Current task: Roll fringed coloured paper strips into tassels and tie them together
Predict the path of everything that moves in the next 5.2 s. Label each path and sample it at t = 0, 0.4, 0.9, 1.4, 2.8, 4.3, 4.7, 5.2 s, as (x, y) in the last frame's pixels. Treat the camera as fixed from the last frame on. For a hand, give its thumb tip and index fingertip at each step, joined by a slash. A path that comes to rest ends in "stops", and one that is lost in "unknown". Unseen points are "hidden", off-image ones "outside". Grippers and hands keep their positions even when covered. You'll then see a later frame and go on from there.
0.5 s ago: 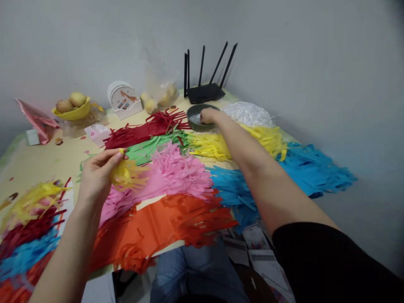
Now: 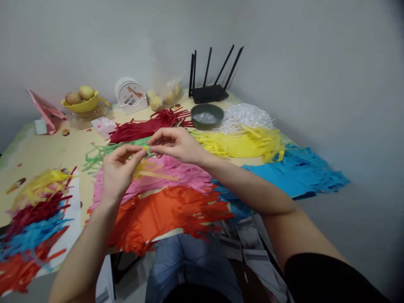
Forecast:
yellow fringed paper tassel: (145, 165) (136, 174) (139, 180) (140, 178) (47, 175) stops
green fringed paper strip: hidden hidden hidden hidden (133, 151) (153, 144) (149, 144) (106, 129)
left hand: (146, 152)/(144, 151) (134, 167)/(136, 167) (131, 175)/(132, 173) (129, 182)/(127, 178) (119, 154)/(118, 156) (148, 151)/(151, 151) (141, 140)/(143, 139) (60, 137)/(66, 134)
right hand: (150, 150)/(150, 147) (135, 169)/(136, 164) (125, 175)/(134, 170) (117, 188)/(128, 182) (155, 156)/(152, 154) (163, 147)/(163, 147) (149, 158)/(147, 156) (152, 141)/(152, 139)

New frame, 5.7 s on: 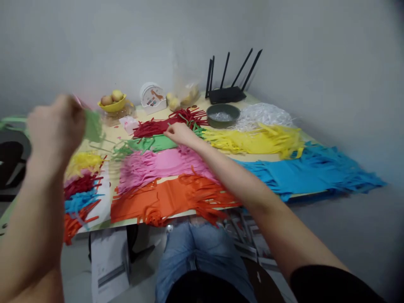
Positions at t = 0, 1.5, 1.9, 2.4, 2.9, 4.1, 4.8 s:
green fringed paper strip: (90, 126) (176, 169) (176, 169) (177, 164) (175, 159) (173, 162) (182, 164)
left hand: (89, 117)/(85, 114) (150, 171)/(154, 174) (164, 173)/(156, 177) (168, 167)/(158, 168) (153, 165)/(155, 168) (155, 168)/(156, 170) (173, 167)/(170, 173)
right hand: (164, 134)/(164, 135) (211, 166)/(194, 168) (184, 166)/(193, 165) (191, 161)/(191, 158) (202, 151)/(196, 159) (194, 158)/(188, 161) (187, 169)/(180, 159)

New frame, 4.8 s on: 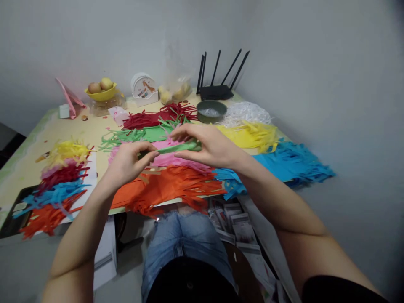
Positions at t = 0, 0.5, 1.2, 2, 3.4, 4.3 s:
green fringed paper strip: (169, 149) (159, 147) (164, 154) (157, 151) (165, 134) (163, 134)
left hand: (161, 153)/(158, 160) (155, 149)/(158, 144) (160, 156)/(162, 156) (151, 148)/(160, 146) (166, 117)/(163, 126) (165, 117)/(164, 119)
right hand: (174, 154)/(168, 145) (171, 148)/(162, 147) (177, 157)/(167, 161) (159, 153)/(158, 156) (202, 95)/(201, 97) (179, 112)/(176, 113)

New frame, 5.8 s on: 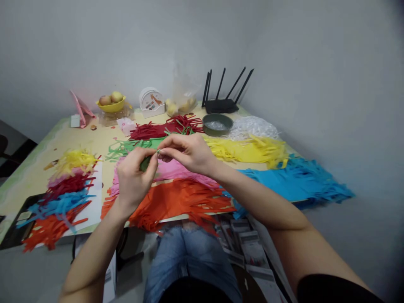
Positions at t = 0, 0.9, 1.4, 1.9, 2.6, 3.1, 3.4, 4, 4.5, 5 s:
green fringed paper strip: (148, 162) (151, 170) (155, 170) (149, 169) (152, 171) (144, 175) (79, 140) (80, 149) stops
left hand: (157, 155)/(159, 156) (155, 158)/(150, 157) (155, 161)/(157, 153) (153, 156)/(148, 156) (150, 156)/(143, 154) (137, 158)/(135, 154) (75, 138)/(79, 139) (162, 148)/(163, 146) (167, 145)/(163, 148) (166, 146)/(166, 147)
right hand: (160, 151)/(160, 152) (154, 157)/(155, 156) (153, 155)/(157, 159) (146, 154)/(156, 156) (144, 151)/(153, 153) (143, 152)/(146, 155) (163, 135)/(162, 137) (172, 149)/(171, 148) stops

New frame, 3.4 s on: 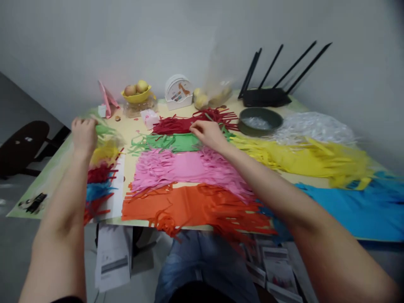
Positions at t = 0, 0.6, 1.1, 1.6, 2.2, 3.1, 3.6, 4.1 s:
green fringed paper strip: (103, 130) (105, 138) stops
green fringed paper strip: hidden (190, 137) (191, 137) (193, 135) (190, 135) (136, 129) (62, 121) (206, 163)
left hand: (100, 129)/(103, 130) (187, 144)/(188, 142) (193, 142)/(187, 144) (191, 142)/(190, 143) (186, 134)/(187, 133) unknown
right hand: (190, 131)/(189, 132) (198, 146)/(196, 145) (201, 144)/(199, 143) (201, 144)/(199, 142) (192, 144)/(190, 144) (195, 134)/(198, 130) (187, 129)/(184, 131) (231, 168)/(219, 164)

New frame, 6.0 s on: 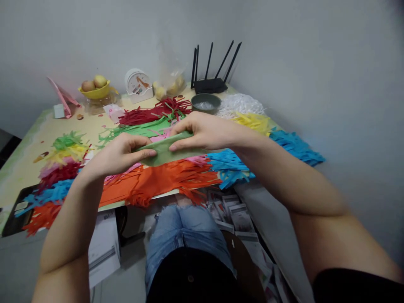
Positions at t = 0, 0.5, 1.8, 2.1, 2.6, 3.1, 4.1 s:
green fringed paper strip: (162, 149) (165, 148) (173, 170) (171, 178) (165, 172) stops
left hand: (158, 155)/(144, 162) (157, 151)/(144, 159) (155, 182)/(152, 185) (165, 183)/(166, 177) (154, 173)/(157, 168) (150, 177)/(152, 181) (157, 177)/(154, 178)
right hand: (170, 152)/(180, 153) (174, 146)/(178, 145) (183, 168)/(179, 159) (182, 177)/(174, 175) (179, 169)/(170, 169) (185, 173)/(174, 177) (175, 173)/(173, 173)

